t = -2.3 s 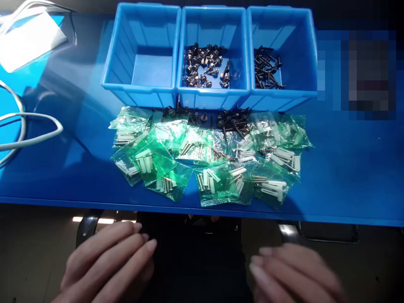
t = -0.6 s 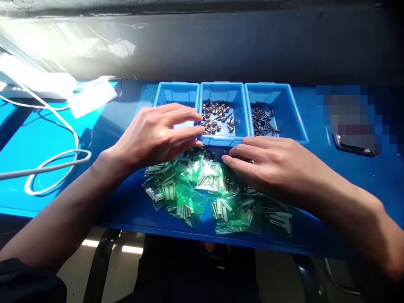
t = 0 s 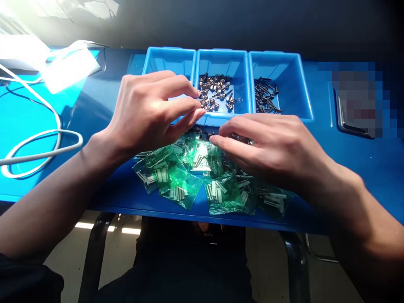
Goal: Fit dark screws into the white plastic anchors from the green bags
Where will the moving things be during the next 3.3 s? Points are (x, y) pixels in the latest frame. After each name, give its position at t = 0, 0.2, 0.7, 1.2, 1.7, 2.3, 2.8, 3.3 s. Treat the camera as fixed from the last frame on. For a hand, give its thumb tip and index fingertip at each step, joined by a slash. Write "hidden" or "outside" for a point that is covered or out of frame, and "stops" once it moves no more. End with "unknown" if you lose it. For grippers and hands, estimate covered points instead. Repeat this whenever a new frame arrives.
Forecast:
left hand: (194, 121)/(200, 111) (200, 116)/(209, 104) (198, 118)/(209, 105) (199, 118)/(206, 111) (197, 113)/(203, 107) (199, 113)/(207, 103) (195, 104)/(195, 94) (198, 110)/(203, 100)
right hand: (230, 145)/(217, 142) (230, 139)/(215, 139) (257, 105)/(243, 77) (228, 140)/(215, 137) (225, 137)/(212, 131) (225, 139)/(229, 130) (229, 137)/(212, 130) (230, 137)/(213, 121)

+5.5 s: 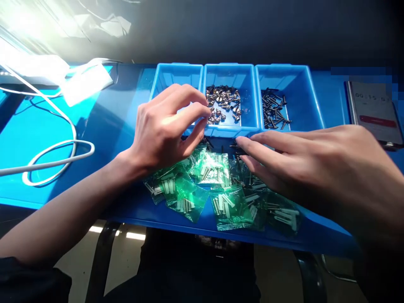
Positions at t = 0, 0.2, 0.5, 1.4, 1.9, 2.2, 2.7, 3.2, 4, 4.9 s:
dark screw: hidden hidden hidden hidden (233, 144) (231, 141) (234, 133) (250, 119) hidden hidden
left hand: (207, 123)/(209, 117) (209, 125)/(209, 118) (209, 127)/(212, 120) (218, 143)/(223, 129) (226, 154)/(230, 139) (224, 145)/(230, 136) (219, 140)/(226, 132) (214, 133)/(219, 124) (206, 133)/(211, 126) (220, 150)/(235, 132)

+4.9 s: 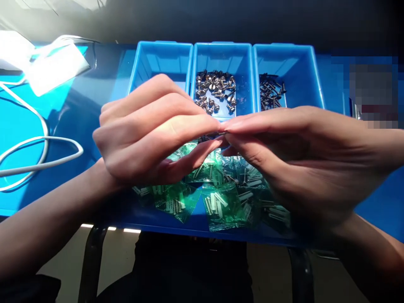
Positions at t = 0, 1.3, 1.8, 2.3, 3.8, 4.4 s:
left hand: (209, 148)/(226, 126) (189, 107)/(198, 99) (178, 102)/(187, 85) (187, 103)/(201, 91) (194, 122)/(203, 110) (192, 120)/(201, 110)

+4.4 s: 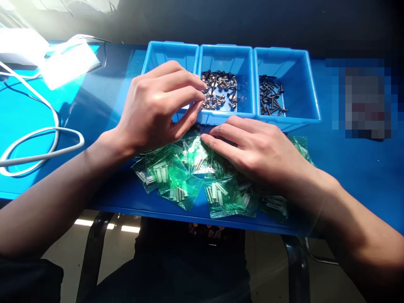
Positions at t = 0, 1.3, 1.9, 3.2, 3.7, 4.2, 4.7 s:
left hand: (198, 113)/(207, 104) (213, 130)/(224, 117) (211, 131)/(219, 116) (197, 103)/(208, 92) (201, 109)/(209, 96) (219, 140)/(226, 113) (216, 132)/(223, 117)
right hand: (220, 146)/(206, 138) (242, 130)/(233, 117) (239, 132)/(232, 122) (226, 140)/(213, 132) (228, 137)/(216, 129) (238, 137)/(230, 122) (242, 127)/(230, 119)

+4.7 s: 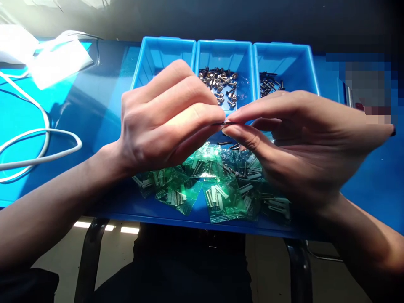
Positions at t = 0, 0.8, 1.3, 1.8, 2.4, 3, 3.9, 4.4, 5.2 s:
dark screw: (223, 123) (227, 121) (275, 74) hidden hidden hidden hidden hidden hidden
left hand: (215, 133)/(222, 116) (216, 128)/(219, 117) (206, 113)/(206, 103) (197, 90)/(189, 91) (195, 96)/(190, 95) (197, 103)/(193, 96) (198, 102)/(192, 96) (201, 107)/(196, 102) (212, 136)/(221, 123)
right hand: (243, 127)/(230, 119) (246, 124)/(234, 118) (276, 128)/(271, 71) unknown

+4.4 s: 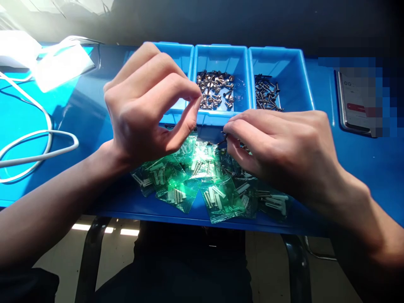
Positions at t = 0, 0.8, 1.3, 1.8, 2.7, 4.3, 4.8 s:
dark screw: hidden (221, 129) (235, 114) (221, 119) (224, 114) hidden hidden
left hand: (199, 107)/(194, 103) (210, 134)/(218, 122) (211, 132)/(215, 122) (213, 126)/(216, 116) (209, 127)/(215, 109) unknown
right hand: (237, 138)/(233, 136) (226, 136)/(223, 130) (236, 122)/(230, 114) (233, 127)/(220, 114) (234, 135)/(236, 104) (289, 72)/(275, 72) (329, 41)/(308, 44)

